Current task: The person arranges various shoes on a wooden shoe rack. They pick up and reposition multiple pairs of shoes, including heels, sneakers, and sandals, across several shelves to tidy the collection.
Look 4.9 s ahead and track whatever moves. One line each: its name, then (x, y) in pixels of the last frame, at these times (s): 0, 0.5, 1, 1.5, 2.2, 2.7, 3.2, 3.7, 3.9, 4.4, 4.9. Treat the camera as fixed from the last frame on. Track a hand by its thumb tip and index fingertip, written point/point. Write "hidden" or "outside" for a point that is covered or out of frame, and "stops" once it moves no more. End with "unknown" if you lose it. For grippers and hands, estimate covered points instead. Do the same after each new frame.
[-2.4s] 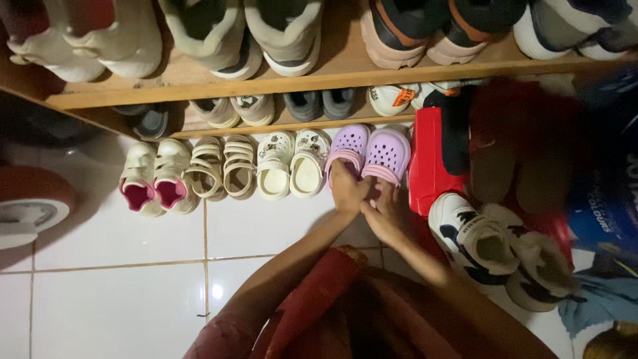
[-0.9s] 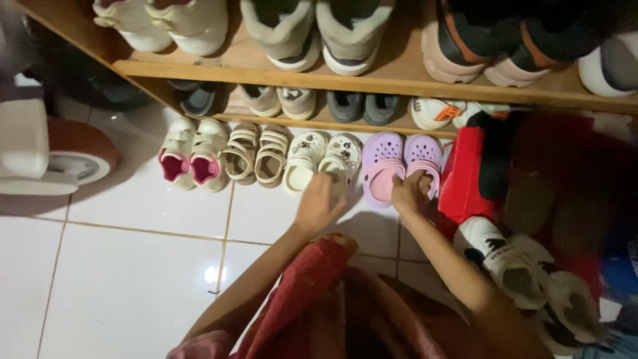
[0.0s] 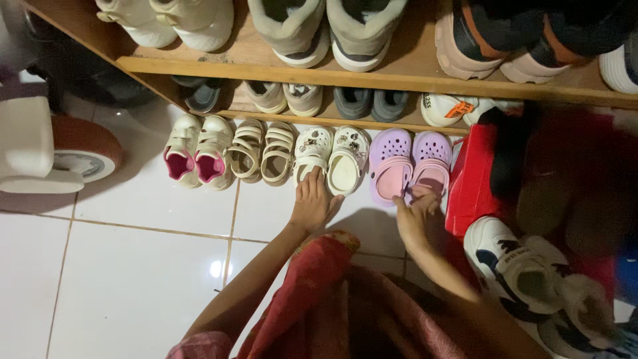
left hand: (341, 196)/(319, 170) (350, 195)/(324, 168) (361, 200)/(325, 165) (360, 195)/(324, 165) (360, 193)/(324, 165) (326, 201)/(319, 183) (319, 205)/(318, 201) (260, 172)/(247, 161) (270, 167)/(252, 160) (262, 155)/(255, 159) (201, 168)/(180, 164)
right hand: (395, 195)/(418, 192) (356, 179)/(360, 162) (357, 182)/(354, 169) (354, 167)/(353, 156) (409, 185)/(431, 182) (407, 180)/(424, 182) (344, 211)/(342, 211) (348, 204)/(346, 202) (349, 204)/(347, 201) (365, 204)/(363, 202) (362, 198)/(361, 191)

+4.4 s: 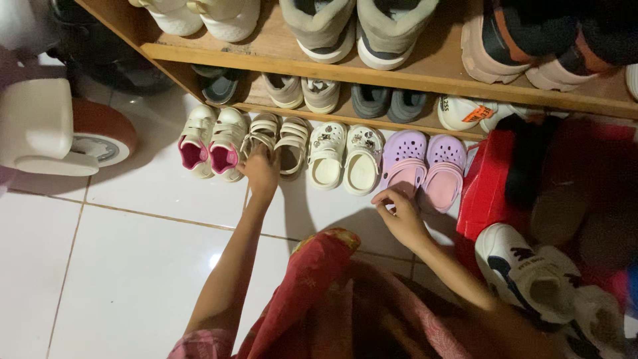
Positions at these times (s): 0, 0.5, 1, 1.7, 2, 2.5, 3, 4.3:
white and navy sneaker: (583, 302) (583, 302) (583, 302) (583, 302) (583, 302) (583, 302) (583, 302) (566, 303)
left hand: (279, 150)/(271, 153) (219, 157)/(200, 152) (218, 157)/(206, 155) (212, 158)/(207, 156) (209, 154)/(203, 149) (282, 149)/(268, 141) (439, 206)/(445, 195) (416, 219)/(427, 213)
right hand: (378, 205)/(376, 202) (376, 198)/(375, 192) (374, 197)/(375, 191) (375, 199)/(375, 193) (379, 199)/(378, 193) (406, 203)/(407, 194) (573, 269)/(576, 273) (553, 285)/(579, 289)

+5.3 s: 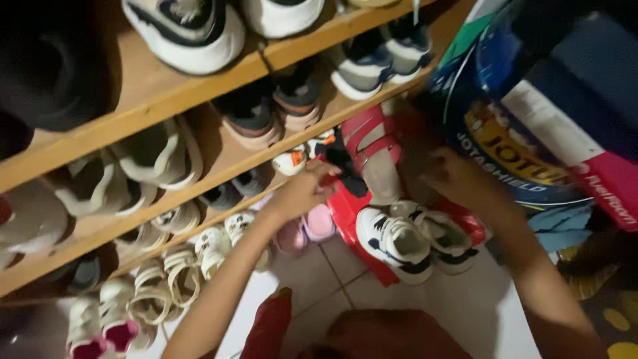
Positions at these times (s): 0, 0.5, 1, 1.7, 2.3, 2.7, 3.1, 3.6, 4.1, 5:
white and navy sneaker: (394, 244) (394, 244) (394, 244) (394, 244) (399, 236) (405, 244) (420, 229) (427, 230) (433, 231) (433, 230)
white and navy sneaker: (439, 236) (439, 236) (439, 236) (439, 236) (421, 213) (402, 207) (413, 192) (424, 190) (425, 195) (414, 193)
red-strapped sandal: (374, 155) (386, 149) (377, 145) (384, 134) (380, 138) stops
red-strapped sandal: (416, 147) (425, 139) (411, 130) (420, 119) (416, 127) stops
left hand: (334, 190)/(338, 172) (380, 155)/(366, 125) (376, 149)/(368, 136) (374, 134)/(360, 132) (366, 207)/(363, 192) (371, 198)/(371, 189) (396, 247)/(400, 204) (408, 242)/(395, 215) (406, 247)/(391, 176) (388, 209)/(380, 188)
right hand: (423, 178)/(434, 154) (412, 127)/(417, 112) (407, 114)/(410, 97) (415, 112)/(421, 85) (414, 229)/(428, 208) (424, 228)/(418, 209) (428, 204)/(419, 186) (453, 207)/(464, 211) (443, 208)/(429, 190) (441, 185)/(426, 173)

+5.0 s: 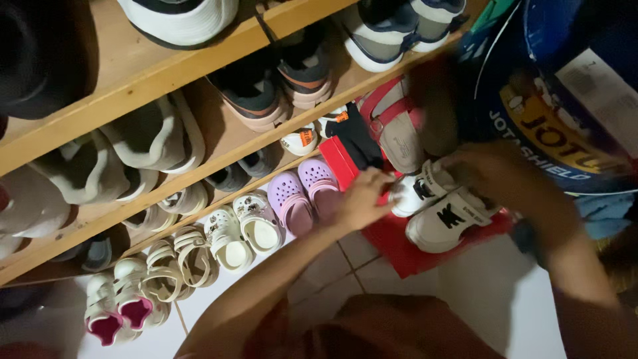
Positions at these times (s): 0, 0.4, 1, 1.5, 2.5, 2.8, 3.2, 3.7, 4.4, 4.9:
left hand: (400, 200)/(392, 176) (345, 173)/(347, 167) (330, 161)/(329, 146) (152, 106)/(117, 74) (15, 137)/outside (48, 142)/outside (55, 97)/outside (57, 87)/outside outside unknown
right hand: (461, 178)/(445, 164) (408, 191)/(405, 185) (345, 177)/(333, 150) (301, 104)/(292, 49) unknown

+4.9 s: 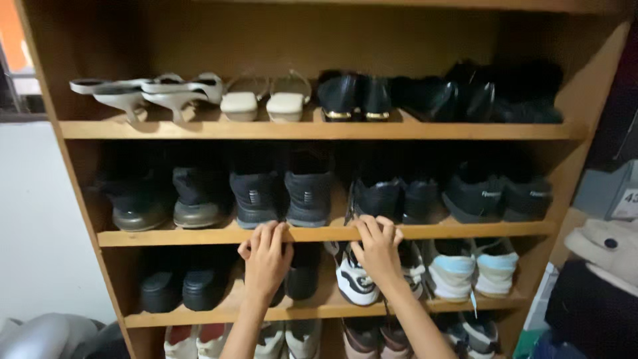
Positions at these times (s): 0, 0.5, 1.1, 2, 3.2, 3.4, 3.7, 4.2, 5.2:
left hand: (288, 245)/(281, 223) (299, 237)/(289, 228) (289, 151)/(282, 122) (328, 96)/(320, 110) (324, 102)/(307, 102) (418, 99)/(413, 65) (460, 87)/(449, 62) (456, 95)/(445, 63) (363, 88)/(350, 53)
right hand: (352, 245)/(354, 224) (376, 191)/(390, 164) (404, 135)/(410, 114) (404, 134)/(410, 109) (455, 87)/(489, 61) (467, 92)/(480, 64) (479, 79)/(484, 66) (477, 73)/(482, 52) (378, 94)/(385, 65)

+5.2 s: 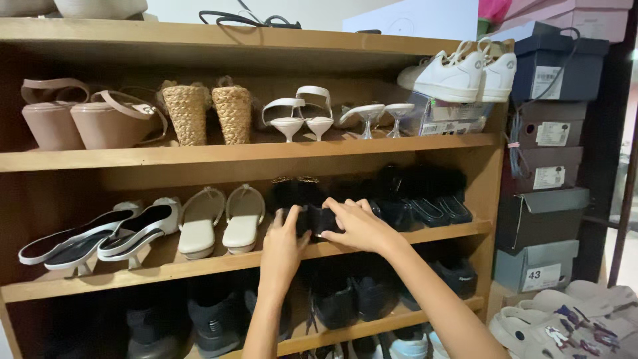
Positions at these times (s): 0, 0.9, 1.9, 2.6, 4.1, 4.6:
white slingback heel: (78, 239) (78, 239) outside outside (20, 288) (20, 288)
white slingback heel: (140, 232) (140, 232) (140, 232) (65, 256) (92, 273) (92, 273)
left hand: (310, 231)/(296, 205) (194, 263)/(178, 246) outside outside (187, 286)/(179, 266) (207, 284)/(196, 262)
right hand: (323, 238)/(325, 211) (212, 275)/(212, 242) (172, 290)/(169, 265) (11, 303)/(11, 278) (261, 271)/(261, 250) (267, 264)/(275, 236)

